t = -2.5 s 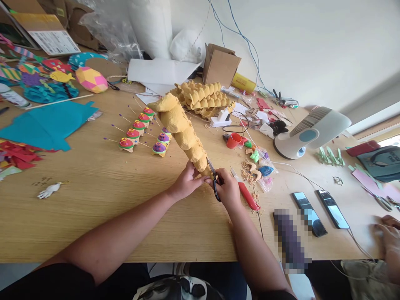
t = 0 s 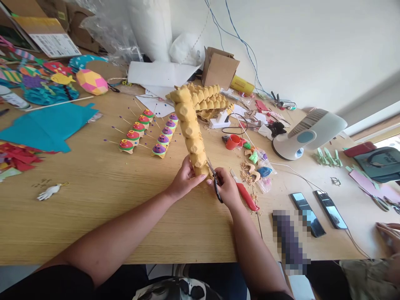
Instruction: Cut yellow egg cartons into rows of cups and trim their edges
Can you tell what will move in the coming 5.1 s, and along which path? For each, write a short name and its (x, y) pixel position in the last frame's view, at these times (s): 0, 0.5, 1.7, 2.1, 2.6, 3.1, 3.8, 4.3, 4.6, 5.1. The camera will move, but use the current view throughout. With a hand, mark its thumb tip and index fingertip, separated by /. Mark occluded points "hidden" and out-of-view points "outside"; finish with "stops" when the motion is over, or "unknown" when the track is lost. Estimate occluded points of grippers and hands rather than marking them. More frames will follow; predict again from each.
yellow egg carton strip: (191, 133) (201, 141) (208, 155) (206, 155) (205, 151) (205, 151) (205, 155) (214, 170) (207, 171) (199, 166)
black-handled scissors: (214, 178) (221, 175) (222, 171) (219, 173) (215, 175) (215, 174) (220, 171) (227, 169) (218, 172) (212, 177)
left hand: (206, 175)/(201, 158) (207, 177)/(206, 162) (202, 177)/(208, 166) (201, 173)/(207, 165) (200, 173)/(206, 161) (202, 174)/(207, 162) (200, 175)/(207, 165) (208, 181)/(213, 169) (204, 170)/(210, 163) (192, 158)/(200, 160)
right hand: (208, 180)/(212, 175) (214, 173)/(216, 169) (217, 173)/(221, 166) (213, 175)/(216, 169) (209, 177)/(212, 170) (210, 176)/(212, 170) (213, 173)/(217, 168) (219, 171)/(220, 167) (211, 175)/(213, 169) (209, 180)/(210, 171)

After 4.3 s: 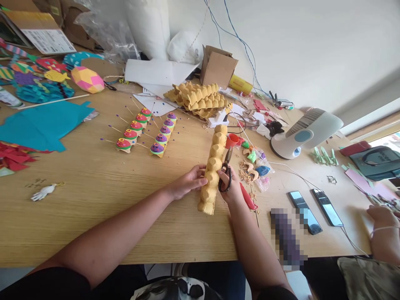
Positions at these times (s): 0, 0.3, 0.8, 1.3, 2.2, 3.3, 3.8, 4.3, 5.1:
yellow egg carton strip: (213, 169) (206, 171) (198, 166) (199, 164) (199, 165) (197, 164) stops
black-handled scissors: (226, 168) (217, 172) (211, 176) (212, 175) (216, 173) (213, 175) (213, 175) (216, 172) (212, 175)
left hand: (207, 180)/(212, 168) (203, 169)/(208, 162) (191, 158)/(199, 159) (192, 159)/(198, 158) (192, 160)/(199, 159) (189, 157)/(193, 158) stops
right hand: (217, 170)/(219, 166) (209, 175)/(212, 169) (207, 180)/(208, 171) (209, 178)/(210, 170) (212, 175)/(214, 171) (210, 176)/(212, 171) (209, 176)/(212, 173) (212, 173)/(216, 170) (207, 180)/(209, 171)

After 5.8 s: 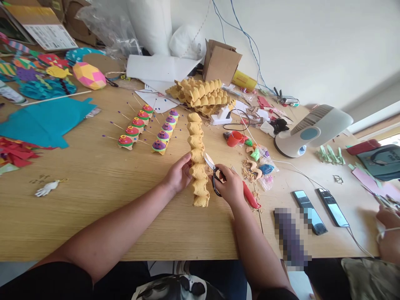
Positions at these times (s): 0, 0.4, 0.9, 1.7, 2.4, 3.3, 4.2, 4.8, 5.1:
yellow egg carton strip: (198, 159) (199, 160) (199, 161) (200, 161) (201, 160) (197, 166) (187, 169) (187, 166) (188, 164)
left hand: (191, 153)/(195, 153) (193, 154)/(196, 155) (193, 154)/(197, 155) (194, 154)/(198, 155) (195, 156)/(198, 155) (192, 154)/(198, 158) (190, 154)/(197, 161) (190, 152)/(198, 159) (190, 152)/(200, 159)

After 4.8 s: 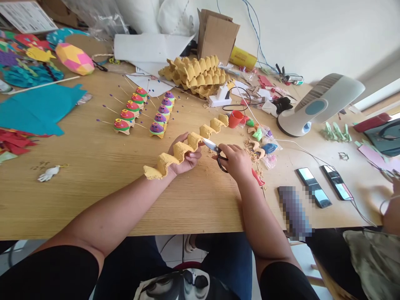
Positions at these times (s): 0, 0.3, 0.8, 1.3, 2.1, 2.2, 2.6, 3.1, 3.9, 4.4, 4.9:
yellow egg carton strip: (188, 147) (188, 146) (188, 144) (192, 147) (196, 142) (196, 141) (198, 141) (197, 139) (196, 141) stops
left hand: (189, 133)/(199, 139) (190, 132)/(200, 139) (190, 132)/(201, 137) (192, 133)/(202, 137) (192, 134)/(196, 137) (192, 134)/(196, 138) (197, 137)/(197, 135) (196, 135)/(197, 134) (194, 134)/(198, 136) (192, 132)/(198, 138) (191, 131)/(196, 140)

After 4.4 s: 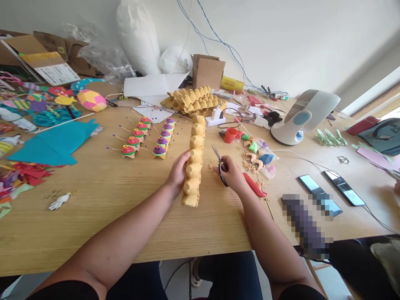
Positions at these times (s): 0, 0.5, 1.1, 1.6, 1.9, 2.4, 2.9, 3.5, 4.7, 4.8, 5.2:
yellow egg carton strip: (195, 161) (194, 161) (195, 160) (196, 160) (196, 160) (196, 160) (194, 161) (198, 164) (201, 165) stops
black-handled scissors: (220, 163) (212, 167) (214, 170) (214, 169) (213, 169) (213, 168) (214, 166) (217, 163) (219, 160) stops
right hand: (214, 169)/(218, 161) (211, 174)/(210, 169) (208, 174)/(210, 170) (208, 173)/(210, 170) (209, 173)/(210, 169) (209, 173)/(211, 169) (210, 171)/(213, 166) (214, 168)/(216, 162) (216, 165)/(219, 159) (216, 166)/(218, 159) (221, 164)/(221, 159)

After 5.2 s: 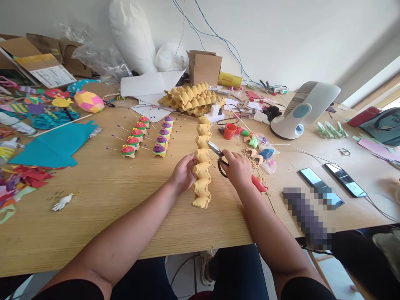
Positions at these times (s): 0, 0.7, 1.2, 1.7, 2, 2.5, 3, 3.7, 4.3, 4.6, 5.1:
yellow egg carton strip: (202, 162) (201, 161) (192, 164) (191, 165) (190, 165) (199, 163) stops
left hand: (196, 153)/(201, 154) (195, 152)/(200, 154) (190, 150)/(191, 152) (190, 150)/(192, 152) (190, 150)/(192, 152) (197, 152)/(200, 143) (198, 154)/(201, 144) (198, 155)/(199, 142) stops
right hand: (221, 161)/(221, 155) (218, 163)/(220, 151) (219, 163)/(217, 154) (221, 162)/(220, 154) (223, 162)/(221, 155) (215, 166)/(215, 156) (213, 164)/(214, 158) (214, 164)/(214, 158) (214, 162)/(216, 159) stops

